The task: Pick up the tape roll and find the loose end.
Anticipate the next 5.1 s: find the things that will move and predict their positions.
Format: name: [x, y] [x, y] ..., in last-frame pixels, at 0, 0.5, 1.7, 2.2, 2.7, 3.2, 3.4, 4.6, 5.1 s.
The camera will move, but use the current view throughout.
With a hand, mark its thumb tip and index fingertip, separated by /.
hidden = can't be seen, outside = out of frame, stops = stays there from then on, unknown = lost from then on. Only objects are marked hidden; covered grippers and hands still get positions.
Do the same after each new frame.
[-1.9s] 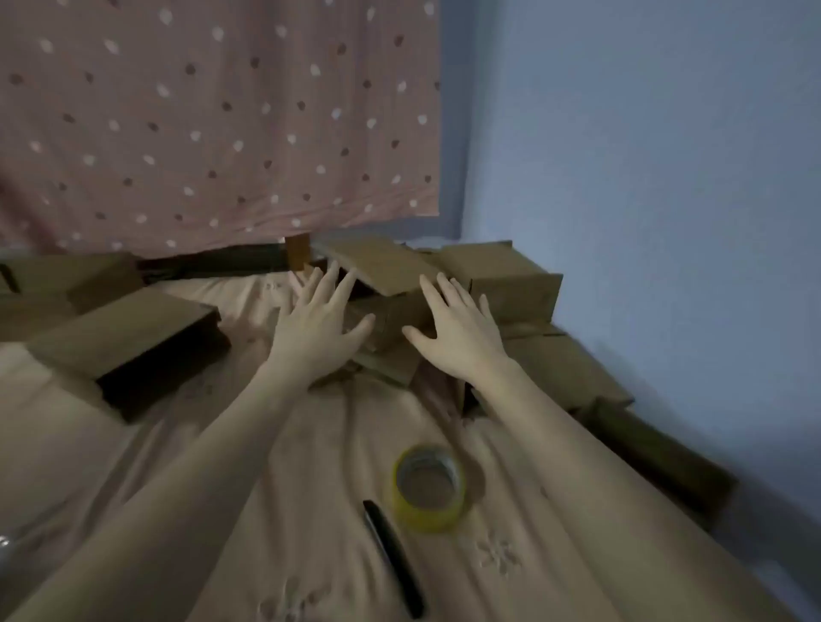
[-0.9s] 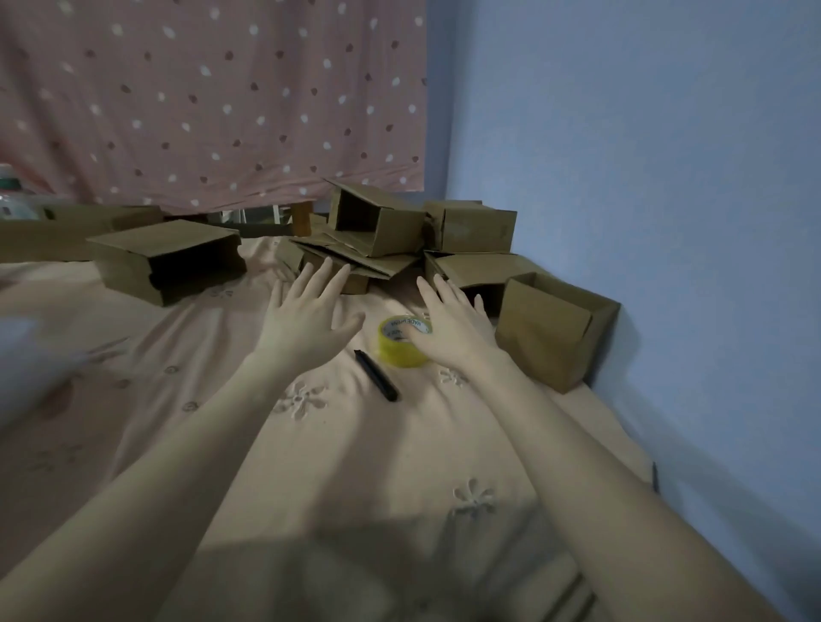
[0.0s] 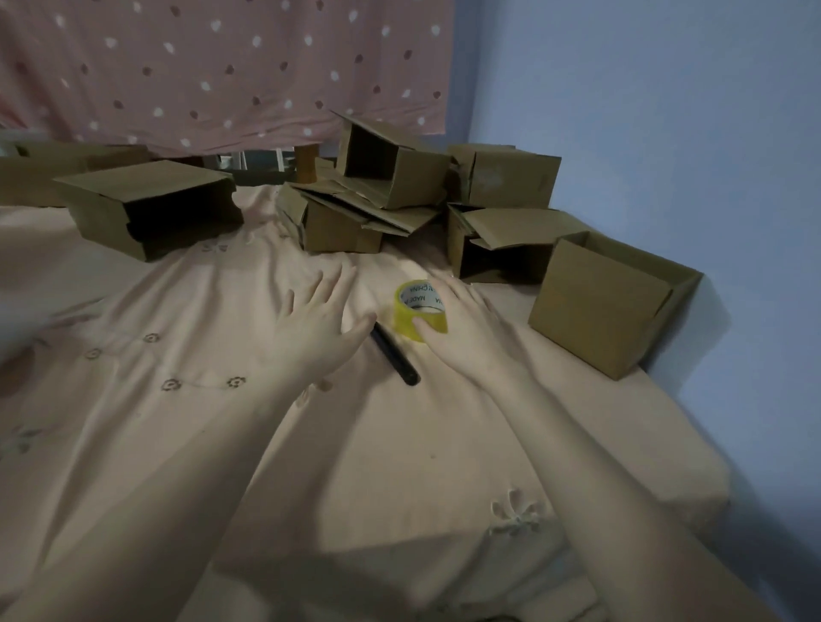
yellow tape roll: [421, 310] [421, 310] [418, 298] [417, 301] [422, 312] [426, 309] [426, 297] [443, 278] [437, 281]
left hand: [371, 306]/[352, 258] [375, 301]/[359, 262] [393, 288]/[393, 266] [396, 285]/[395, 290] [409, 293]/[388, 311] [408, 285]/[393, 306] [404, 278]/[389, 302] [405, 275]/[401, 282] [401, 282]/[400, 292]
right hand: [417, 313]/[428, 272] [405, 312]/[413, 291] [419, 299]/[415, 298] [401, 300]/[411, 313] [410, 304]/[413, 308] [415, 299]/[419, 310] [411, 294]/[418, 299] [415, 300]/[416, 294] [425, 309]/[417, 309]

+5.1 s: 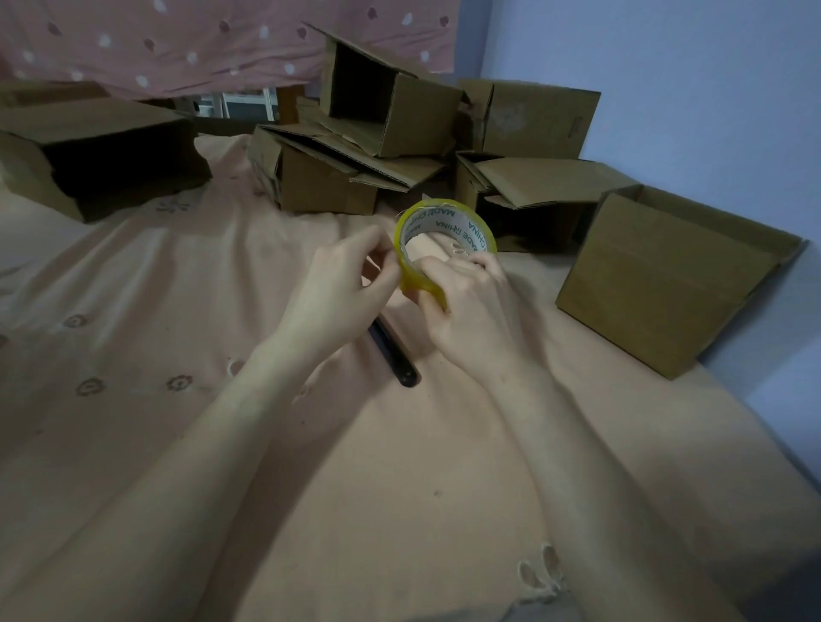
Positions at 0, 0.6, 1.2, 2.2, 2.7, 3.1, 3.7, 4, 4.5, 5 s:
yellow tape roll: [444, 249] [453, 240] [449, 243] [449, 246] [448, 241] [434, 255] [427, 264] [428, 261] [444, 258] [442, 273]
left hand: [396, 250]/[395, 265] [396, 246]/[410, 266] [405, 236]/[403, 265] [401, 245]/[401, 272] [388, 253]/[398, 270] [395, 255]/[395, 235] [383, 242]/[396, 240] [381, 234]/[390, 235] [381, 241]/[401, 241] [398, 262]/[410, 243]
right hand: [429, 288]/[418, 287] [424, 276]/[421, 262] [418, 282]/[416, 274] [423, 285]/[413, 266] [418, 275]/[416, 261] [412, 276]/[408, 260] [412, 266]/[415, 266] [416, 261]/[420, 261] [430, 259]/[437, 251] [424, 274]/[430, 261]

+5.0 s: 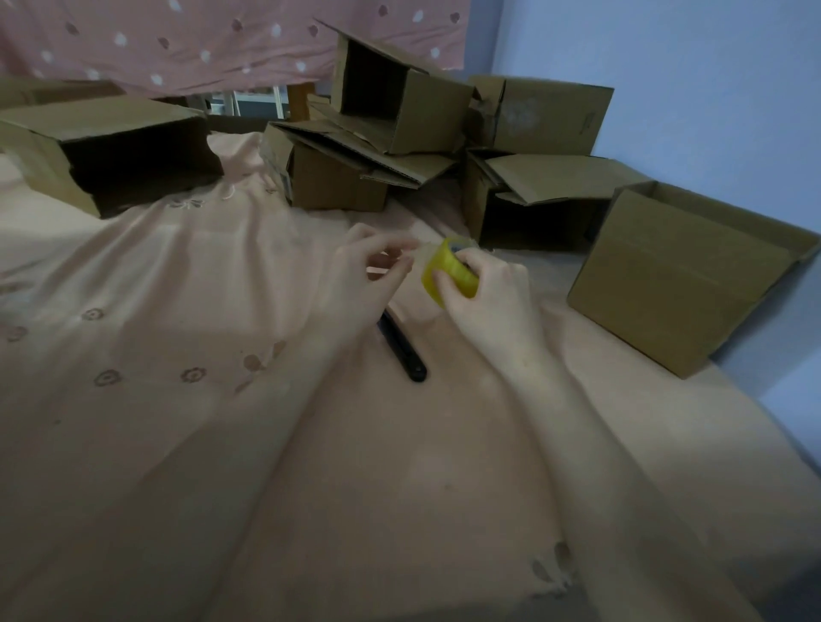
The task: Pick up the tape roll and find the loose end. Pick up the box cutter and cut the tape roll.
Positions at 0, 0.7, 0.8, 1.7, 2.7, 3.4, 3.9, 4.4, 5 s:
yellow tape roll: [453, 269] [450, 277] [450, 276] [473, 269] [468, 268] [481, 274] [474, 284] [471, 291] [471, 291]
black box cutter: [399, 342] [399, 342] [399, 342] [399, 342] [399, 342] [399, 342] [399, 342] [394, 339] [409, 324]
left hand: [409, 258]/[421, 239] [410, 261]/[413, 256] [409, 257]/[415, 256] [409, 260]/[419, 259] [392, 243]/[402, 249] [389, 250]/[395, 260] [376, 260]/[384, 264] [386, 264]/[381, 270] [369, 252]/[373, 259]
right hand: [434, 270]/[441, 257] [438, 272]/[443, 283] [438, 270]/[440, 274] [448, 261]/[455, 254] [445, 258]/[451, 252] [453, 262]/[461, 259] [426, 288]/[449, 276] [382, 309]/[390, 306] [405, 323]/[401, 309]

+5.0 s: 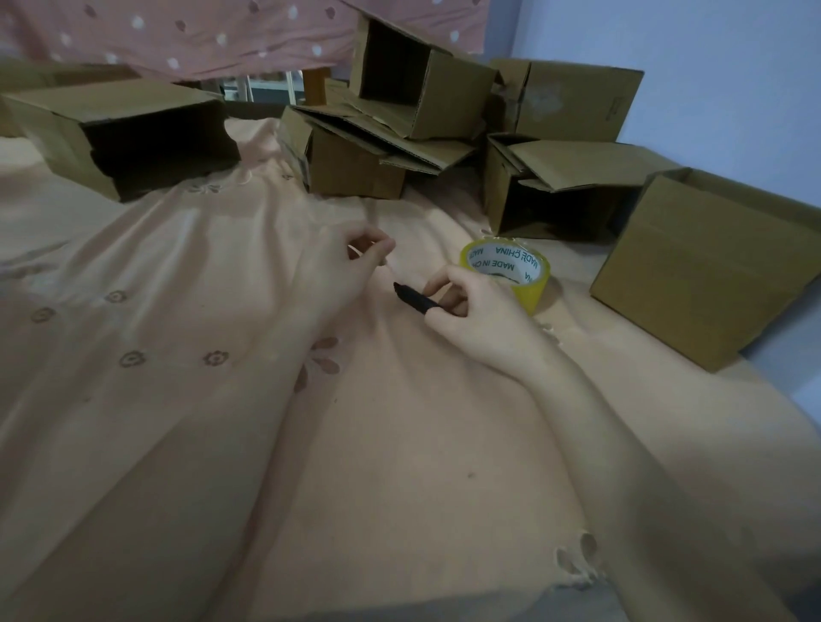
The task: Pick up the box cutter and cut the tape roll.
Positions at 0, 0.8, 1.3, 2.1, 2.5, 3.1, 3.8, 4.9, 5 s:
yellow tape roll: [504, 274] [504, 274] [504, 274] [466, 266] [475, 266] stops
black box cutter: [434, 310] [477, 250] [471, 236] [472, 248] [483, 260] [479, 280] [472, 288] [470, 295] [471, 295]
left hand: [390, 238]/[394, 245] [403, 256]/[388, 250] [419, 257]/[423, 246] [422, 263]/[414, 263] [418, 263]/[428, 262] [423, 265]/[424, 257] [421, 263]/[426, 264] stops
right hand: [426, 311]/[423, 297] [491, 235]/[462, 235] [472, 248]/[458, 215] [465, 254]/[453, 245] [480, 264]/[479, 252] [480, 293]/[471, 252] [473, 300]/[462, 263] [471, 306]/[459, 278] [469, 305]/[457, 273]

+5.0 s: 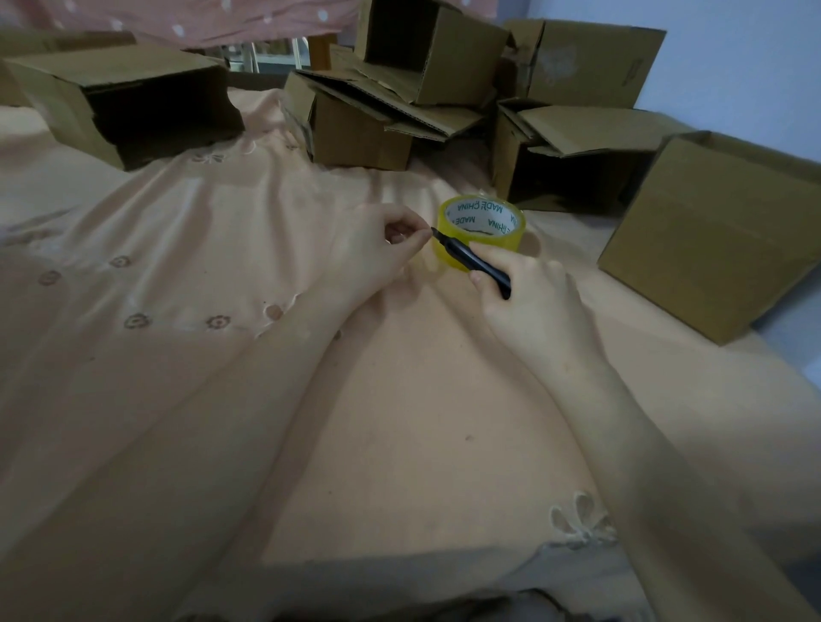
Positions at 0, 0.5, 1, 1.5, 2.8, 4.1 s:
left hand: [425, 230]/[430, 233] [424, 231]/[429, 235] [421, 228]/[427, 232] [420, 229]/[426, 232] [414, 222]/[419, 222] [413, 202]/[414, 204]
right hand: [472, 273]/[461, 241] [472, 277]/[459, 242] [479, 268]/[465, 233] [477, 275]/[464, 253] [477, 275]/[465, 260] [478, 257]/[471, 237]

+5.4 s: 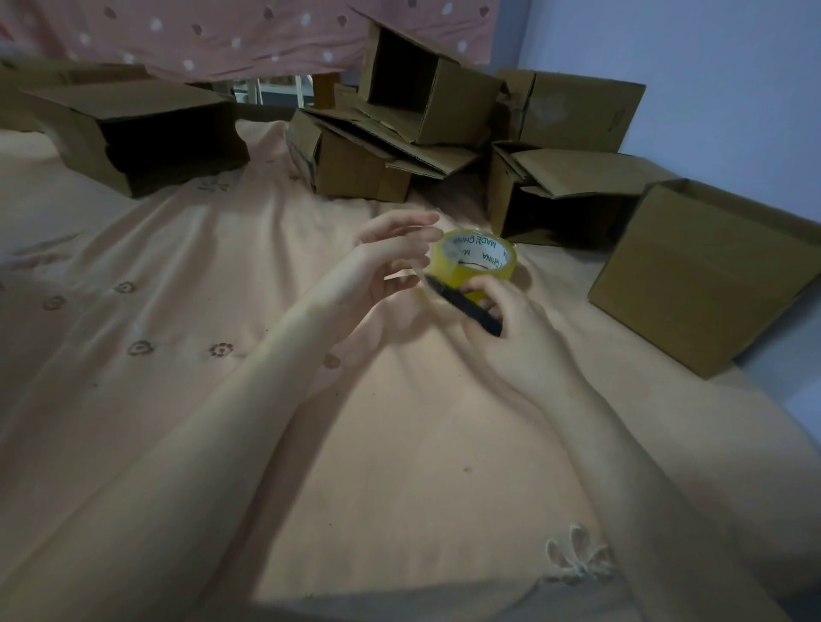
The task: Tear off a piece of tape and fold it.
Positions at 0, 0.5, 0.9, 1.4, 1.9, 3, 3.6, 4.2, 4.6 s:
black box cutter: [467, 307] [471, 327] stops
piece of clear tape: [434, 254] [459, 263] [465, 265] [469, 269] [467, 266] [465, 276] [475, 283] [476, 279] [477, 286]
left hand: [427, 254]/[441, 224] [433, 286]/[457, 241] [447, 284]/[461, 242] [456, 250]/[455, 252] [457, 246]/[453, 259] [467, 274]/[474, 261] [461, 272]/[474, 267] [461, 250]/[475, 263] [474, 281]/[473, 266]
right hand: [462, 317]/[453, 289] [482, 267]/[467, 275] [484, 268]/[482, 272] [488, 265]/[489, 270] [489, 264]/[489, 269] [474, 275]/[470, 272] [483, 283]/[491, 249] [490, 275]/[491, 264] [498, 278]/[479, 270]

